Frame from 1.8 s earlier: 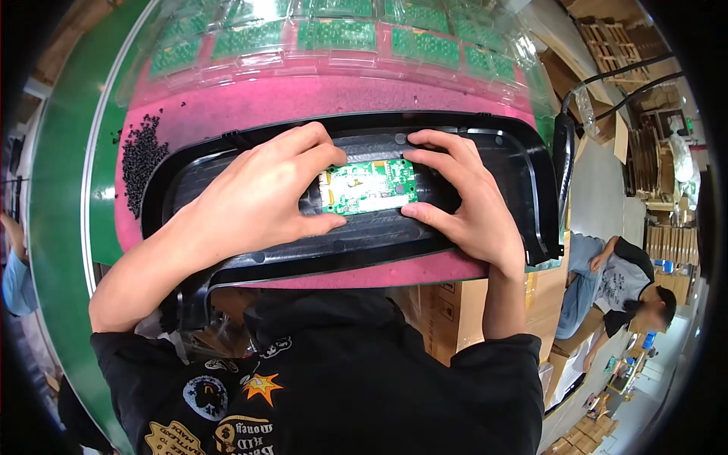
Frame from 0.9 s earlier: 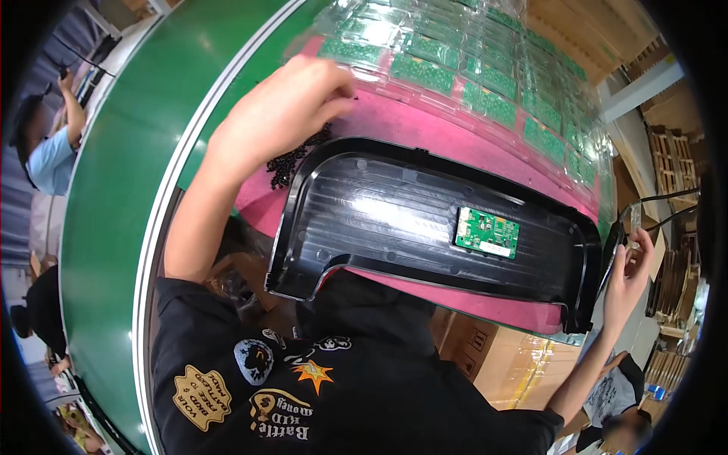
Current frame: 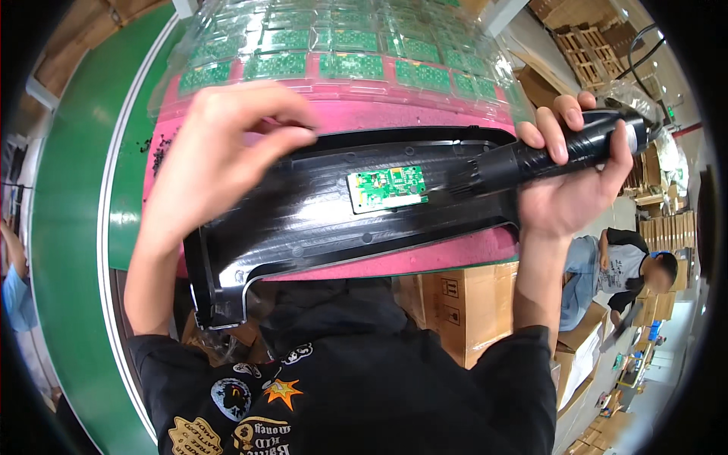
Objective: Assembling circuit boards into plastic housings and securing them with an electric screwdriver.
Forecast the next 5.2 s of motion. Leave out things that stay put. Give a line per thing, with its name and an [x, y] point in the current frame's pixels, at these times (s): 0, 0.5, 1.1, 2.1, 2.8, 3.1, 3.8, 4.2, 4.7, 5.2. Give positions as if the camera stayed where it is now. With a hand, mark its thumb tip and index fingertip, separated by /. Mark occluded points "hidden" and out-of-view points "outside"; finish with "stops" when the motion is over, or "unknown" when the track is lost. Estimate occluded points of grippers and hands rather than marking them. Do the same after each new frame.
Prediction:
black electric screwdriver: [552, 154] [527, 181] [508, 174] [500, 123] [439, 137] [459, 152] [433, 104] [391, 118] [408, 143] [384, 140]
left hand: [298, 136]/[303, 121] [369, 173]/[376, 168] [381, 191]/[384, 168] [356, 197]/[358, 186] [356, 195]/[356, 184] [367, 180]/[370, 168] [338, 113]/[334, 117] [346, 141]/[346, 130] [352, 163]/[354, 149] [348, 151]/[349, 140]
right hand: [624, 132]/[595, 102] [657, 203]/[622, 153] [652, 201]/[603, 133] [554, 84]/[508, 73] [612, 130]/[558, 96] [646, 181]/[605, 116] [448, 57]/[417, 63] [493, 73]/[432, 59] [620, 153]/[562, 98] [551, 108]/[474, 75]

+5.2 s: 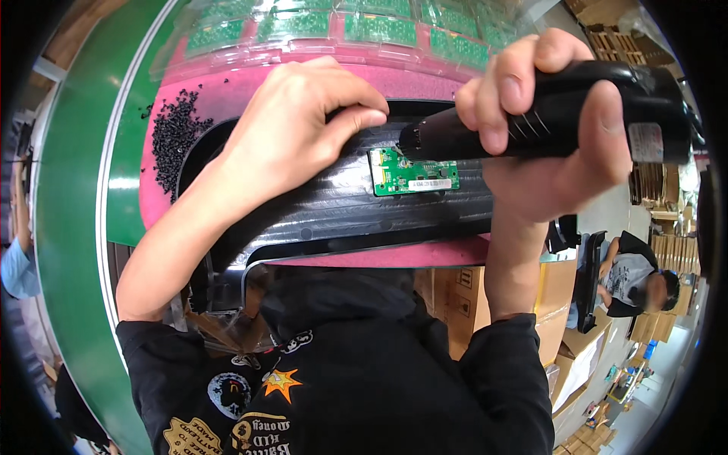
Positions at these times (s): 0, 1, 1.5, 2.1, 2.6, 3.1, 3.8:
black electric screwdriver: [540, 116] [526, 112] [547, 148] [544, 159] [519, 143] [480, 138] [559, 175]
left hand: [373, 123]/[375, 110] [365, 145]/[363, 126] [379, 151]/[379, 137] [380, 149]/[382, 133] [373, 111]/[362, 109] [379, 134]/[375, 124] [392, 180]/[385, 158]
right hand: [632, 113]/[549, 50] [646, 112]/[551, 36] [684, 210]/[661, 129] [683, 244]/[635, 111] [638, 190]/[525, 84] [611, 186]/[469, 77] [682, 259]/[659, 151]

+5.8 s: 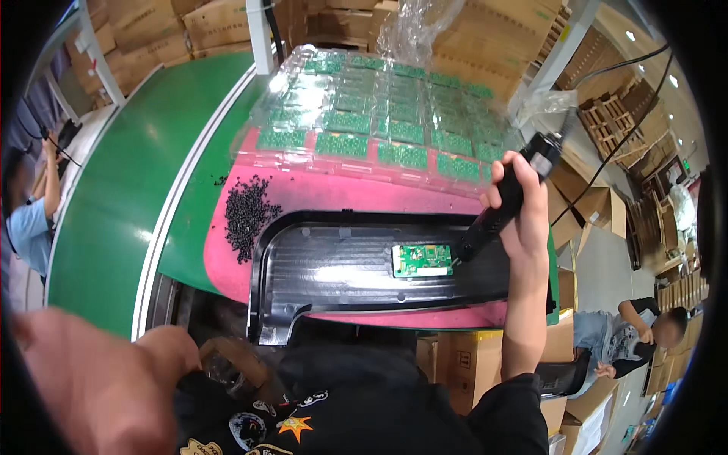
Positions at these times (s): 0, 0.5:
green circuit board: [422, 260] [437, 273]
black plastic housing: [392, 265] [402, 281]
black electric screwdriver: [508, 196] [471, 151]
right hand: [517, 157]/[506, 160] [543, 177]/[541, 164]

